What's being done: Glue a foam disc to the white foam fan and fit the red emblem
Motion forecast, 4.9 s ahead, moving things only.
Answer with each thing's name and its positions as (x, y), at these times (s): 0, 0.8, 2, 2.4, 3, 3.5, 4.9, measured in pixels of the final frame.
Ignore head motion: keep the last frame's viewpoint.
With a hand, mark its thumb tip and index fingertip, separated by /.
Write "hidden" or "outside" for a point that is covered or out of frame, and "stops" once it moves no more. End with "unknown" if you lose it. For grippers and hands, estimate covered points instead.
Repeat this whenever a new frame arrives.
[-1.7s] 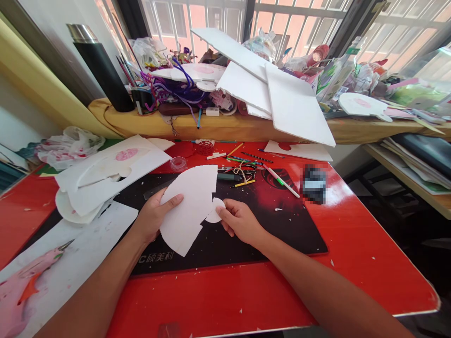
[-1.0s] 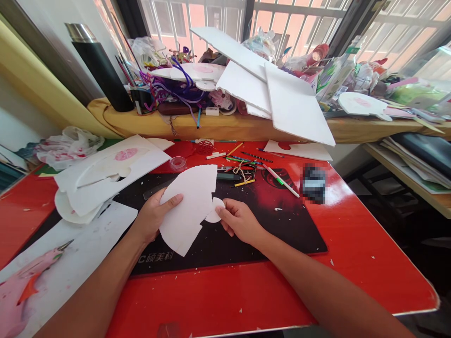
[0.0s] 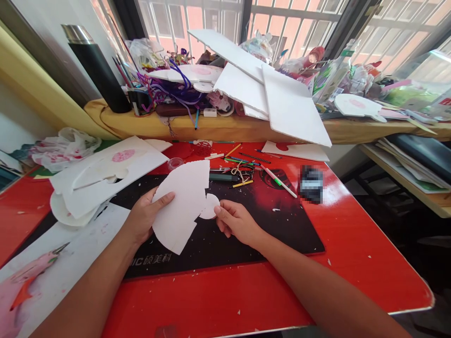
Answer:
white foam fan with disc: (182, 203) (186, 206) (189, 222) (187, 221) (186, 215) (201, 220) (207, 214)
short yellow pencil: (242, 183) (242, 183) (242, 183) (242, 183) (242, 183) (240, 184) (227, 197)
left hand: (178, 192)/(175, 188) (182, 194)/(179, 189) (187, 218)/(187, 203) (181, 209)/(183, 201) (176, 199)/(178, 194) (189, 202)/(192, 198) (221, 201)/(221, 199)
right hand: (213, 206)/(217, 219) (208, 213)/(215, 223) (227, 189)/(229, 207) (226, 190)/(230, 204) (241, 180)/(235, 190) (241, 188)/(242, 193) (231, 199)/(230, 198)

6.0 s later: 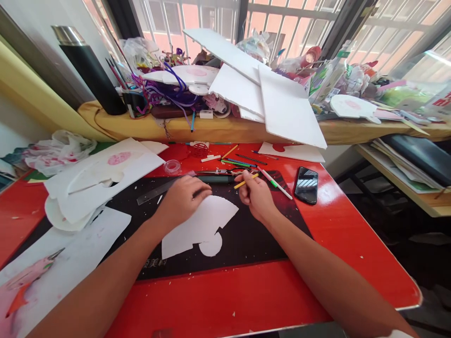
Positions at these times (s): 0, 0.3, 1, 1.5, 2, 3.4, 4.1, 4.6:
round red emblem: (198, 151) (198, 151) (198, 154) (195, 206) (199, 216) stops
short yellow pencil: (246, 181) (246, 182) (243, 183) (240, 187) (236, 188) (235, 190) stops
left hand: (210, 190)/(210, 193) (192, 156)/(194, 153) (197, 150)/(195, 147) (191, 202)/(185, 198) (190, 219)/(193, 212) (195, 225)/(198, 212) (203, 252)/(209, 218) (202, 248)/(209, 217)
right hand: (243, 170)/(237, 182) (245, 172)/(239, 184) (237, 176)/(232, 188) (234, 178)/(231, 189) (231, 178)/(229, 191) stops

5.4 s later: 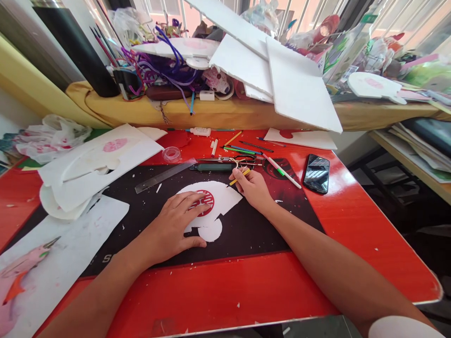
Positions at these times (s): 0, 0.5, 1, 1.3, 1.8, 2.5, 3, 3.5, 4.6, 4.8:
short yellow pencil: (239, 177) (239, 178) (240, 176) (235, 181) (230, 187) (232, 184) (230, 186) (226, 190) (223, 194) (223, 194)
left hand: (205, 240)/(211, 207) (208, 236)/(222, 212) (187, 211)/(196, 204) (188, 213)/(197, 206) (186, 211)/(196, 207) (187, 207)/(199, 204) (192, 207)/(197, 202) (194, 207)/(195, 202) (196, 208)/(196, 203) (197, 209)/(197, 203)
right hand: (233, 167)/(231, 180) (232, 168)/(230, 180) (233, 167)/(231, 180) (230, 170)/(228, 184) (223, 178)/(223, 191) (227, 174)/(225, 188) (226, 174)/(225, 191) (220, 180)/(219, 193) (217, 184)/(216, 198) (216, 184)/(217, 199)

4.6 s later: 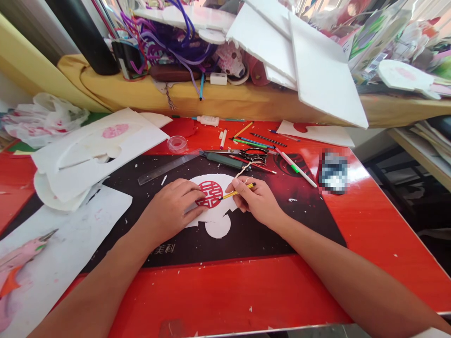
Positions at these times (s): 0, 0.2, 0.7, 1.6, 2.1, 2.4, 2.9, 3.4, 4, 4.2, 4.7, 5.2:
short yellow pencil: (237, 191) (237, 191) (237, 191) (231, 197) (231, 197) (231, 197) (231, 196) (239, 187) (232, 196) (233, 196) (254, 178) (251, 178)
left hand: (206, 204)/(205, 198) (207, 205)/(206, 199) (207, 203)/(205, 201) (201, 197)/(204, 197) (201, 197)/(204, 196) (201, 197)/(204, 195) (202, 197)/(204, 195) (201, 196)/(202, 194) (201, 196)/(203, 195) (202, 197)/(203, 195) (207, 198)/(207, 189) (209, 179)/(209, 173)
right hand: (232, 179)/(229, 195) (231, 180)/(229, 196) (231, 180)/(229, 195) (221, 190)/(222, 203) (219, 192)/(221, 204) (220, 192)/(221, 203) (221, 192)/(221, 203) (236, 176)/(232, 191) (224, 190)/(223, 201) (226, 187)/(224, 200) (253, 164)/(244, 179) (250, 166)/(243, 180)

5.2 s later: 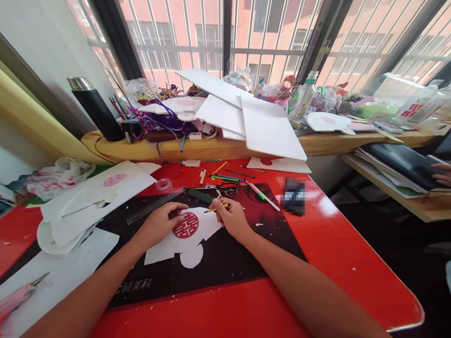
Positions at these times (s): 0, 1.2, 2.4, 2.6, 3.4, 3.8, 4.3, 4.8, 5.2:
round red emblem: (185, 224) (188, 180) stops
short yellow pencil: (216, 207) (225, 200) (220, 203) stops
small clear round container: (164, 185) (164, 185) (164, 185) (164, 185) (164, 185) (164, 185) (165, 185) (163, 191) (161, 198)
left hand: (185, 213)/(187, 207) (160, 194)/(164, 188) (194, 268)/(190, 232) (191, 263)/(189, 231) (190, 264)/(185, 226) (158, 222)/(157, 205) (164, 191)/(168, 182) (167, 186)/(169, 185) (164, 204)/(165, 204)
right hand: (212, 198)/(211, 210) (221, 189)/(219, 201) (215, 194)/(215, 205) stops

